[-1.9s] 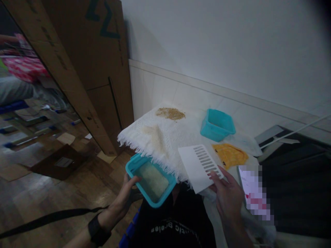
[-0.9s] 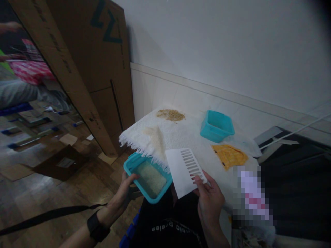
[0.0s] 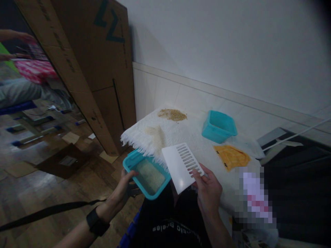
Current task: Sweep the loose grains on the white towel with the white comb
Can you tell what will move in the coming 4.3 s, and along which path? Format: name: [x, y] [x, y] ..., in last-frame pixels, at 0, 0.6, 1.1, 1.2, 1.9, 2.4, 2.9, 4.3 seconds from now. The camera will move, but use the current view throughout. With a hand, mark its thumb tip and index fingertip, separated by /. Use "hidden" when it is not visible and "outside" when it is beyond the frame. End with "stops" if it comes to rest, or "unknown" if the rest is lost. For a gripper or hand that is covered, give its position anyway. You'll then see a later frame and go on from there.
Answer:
white plastic comb scraper: [182, 166] [177, 169] [177, 165] [172, 170] [181, 158] [179, 159] [179, 156] [158, 154]
left hand: [140, 171]/[134, 168] [139, 171]/[132, 167] [138, 169]/[132, 167] [138, 169]/[132, 167] [137, 169]/[130, 167] [137, 168]/[131, 166] [137, 169]/[131, 166] [134, 167]/[131, 165]
right hand: [192, 169]/[196, 166] [191, 168]/[194, 165] [185, 165]/[189, 162] [185, 167]/[188, 163] [189, 159]/[194, 157] [189, 159]/[194, 157] [185, 154]/[192, 152] [178, 166]/[166, 155]

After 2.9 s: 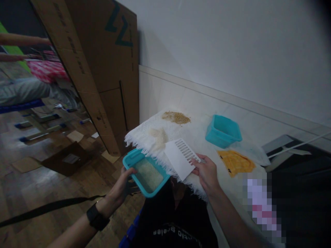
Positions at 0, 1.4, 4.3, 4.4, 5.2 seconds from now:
white plastic comb scraper: [182, 158] [162, 156] [170, 155] [174, 153] [167, 160]
right hand: [188, 158]/[195, 156] [181, 169]/[170, 157] [188, 164]/[180, 154] [190, 162]/[185, 153] [187, 172]/[180, 163]

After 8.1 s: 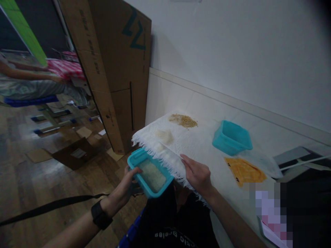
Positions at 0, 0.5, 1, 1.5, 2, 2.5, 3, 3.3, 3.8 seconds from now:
white plastic comb scraper: [172, 152] [174, 159] [173, 164] [167, 158] [172, 162] [172, 145] [187, 144] [191, 140] [183, 143]
right hand: [186, 161]/[177, 155] [190, 170]/[182, 161] [188, 172]/[179, 164] [182, 162]/[173, 156] [187, 170]/[177, 163] [181, 146]/[181, 142] [195, 141]/[198, 140] [199, 138]/[203, 138] [192, 148]/[188, 141]

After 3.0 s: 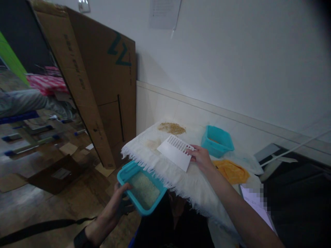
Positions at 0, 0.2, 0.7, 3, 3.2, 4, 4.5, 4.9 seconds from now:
white plastic comb scraper: [176, 152] [181, 147] [172, 152] [162, 172] [161, 172] [157, 169] [161, 165] [169, 152]
right hand: [184, 149]/[187, 147] [187, 145]/[191, 144] [181, 155]/[177, 149] [177, 184]/[168, 175] [177, 185]/[167, 178] [171, 178]/[163, 173] [177, 172]/[170, 167] [179, 156]/[176, 155]

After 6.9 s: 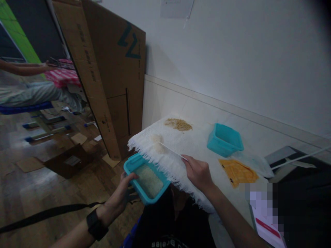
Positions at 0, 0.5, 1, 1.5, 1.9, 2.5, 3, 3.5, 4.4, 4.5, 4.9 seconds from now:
white plastic comb scraper: [172, 154] [172, 162] [173, 165] [176, 167] [170, 168] [168, 168] [161, 162] [173, 154] [172, 166] [171, 167] [169, 167]
right hand: [185, 160]/[180, 158] [185, 174]/[178, 170] [187, 177]/[179, 173] [190, 177]/[181, 172] [184, 178]/[175, 175] [183, 177]/[175, 174] [177, 170]/[170, 167] [187, 164]/[181, 162] [186, 175]/[180, 173] [185, 176]/[178, 173] [184, 177]/[177, 172]

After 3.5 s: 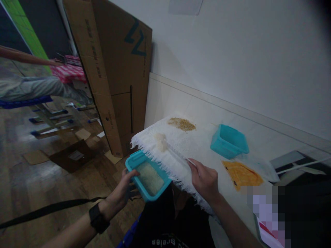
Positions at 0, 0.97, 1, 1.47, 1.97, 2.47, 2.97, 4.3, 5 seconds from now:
white plastic comb scraper: [177, 154] [175, 165] [174, 166] [172, 166] [167, 161] [167, 162] [169, 158] [164, 158] [171, 160]
right hand: [190, 164]/[185, 161] [189, 175]/[183, 172] [188, 176]/[182, 172] [187, 176]/[180, 171] [181, 166]/[175, 164] [182, 170]/[174, 166] [183, 163]/[177, 161] [178, 161]/[172, 160] [186, 165]/[180, 163]

